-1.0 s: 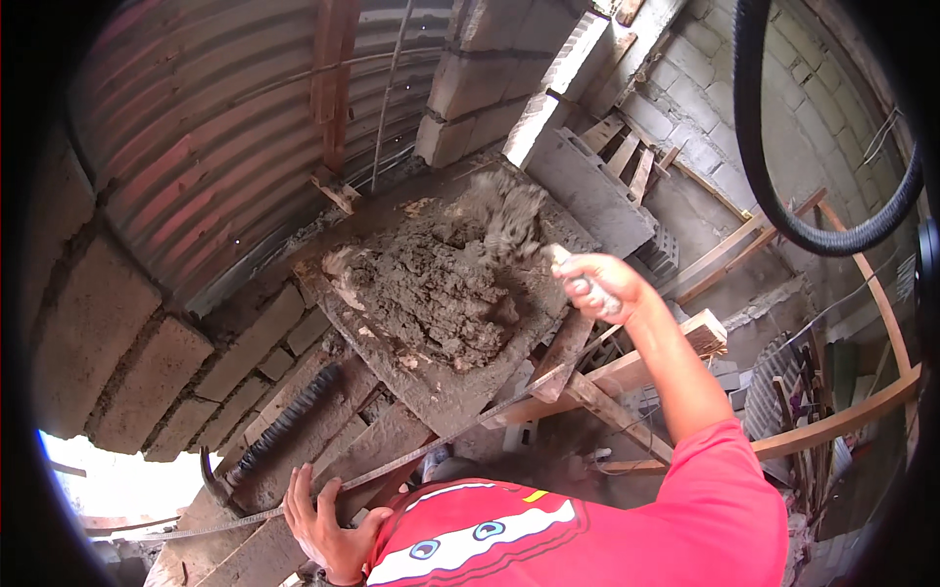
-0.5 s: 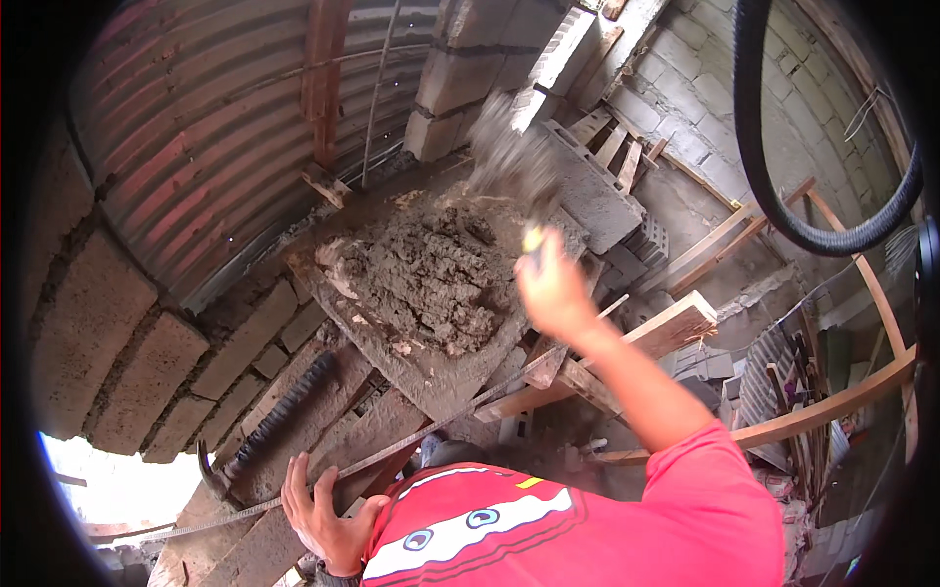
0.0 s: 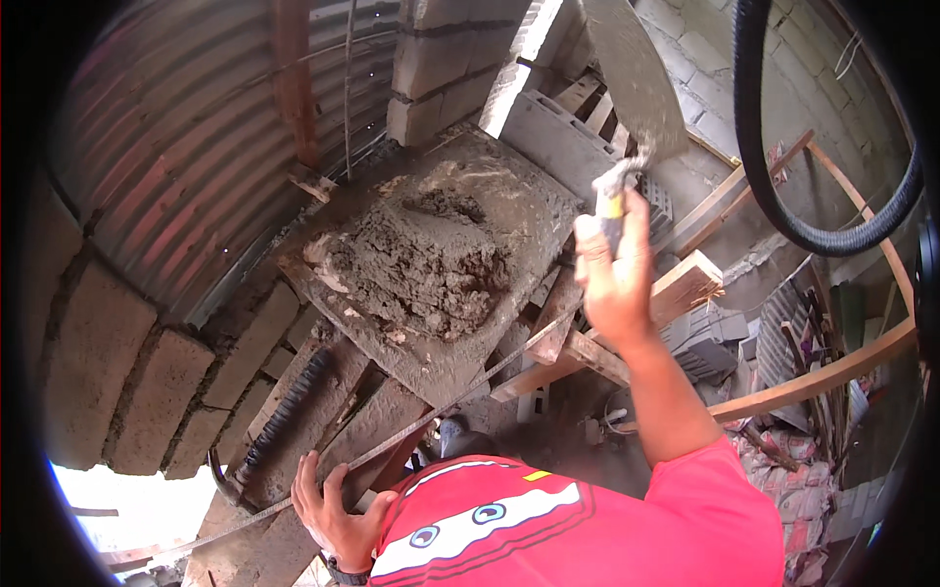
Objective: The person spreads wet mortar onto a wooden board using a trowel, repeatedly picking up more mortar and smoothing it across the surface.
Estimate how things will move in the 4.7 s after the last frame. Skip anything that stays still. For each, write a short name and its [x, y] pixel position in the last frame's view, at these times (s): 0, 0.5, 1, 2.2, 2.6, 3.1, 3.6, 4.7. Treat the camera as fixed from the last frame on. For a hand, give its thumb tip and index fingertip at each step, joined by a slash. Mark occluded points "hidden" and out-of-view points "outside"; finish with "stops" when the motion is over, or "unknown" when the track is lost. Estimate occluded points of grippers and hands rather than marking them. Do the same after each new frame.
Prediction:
steel trowel with yellow-trimmed handle: [640, 110] [532, 169] [467, 362] [489, 203] [515, 266] [405, 328] [427, 257] [541, 287]
right hand: [563, 237]/[581, 202] [575, 261]/[560, 275] [510, 365]/[492, 387] [521, 279]/[527, 248] [564, 341]/[536, 333] [430, 335]/[414, 344] [433, 256]/[421, 264] [611, 347]/[581, 336]

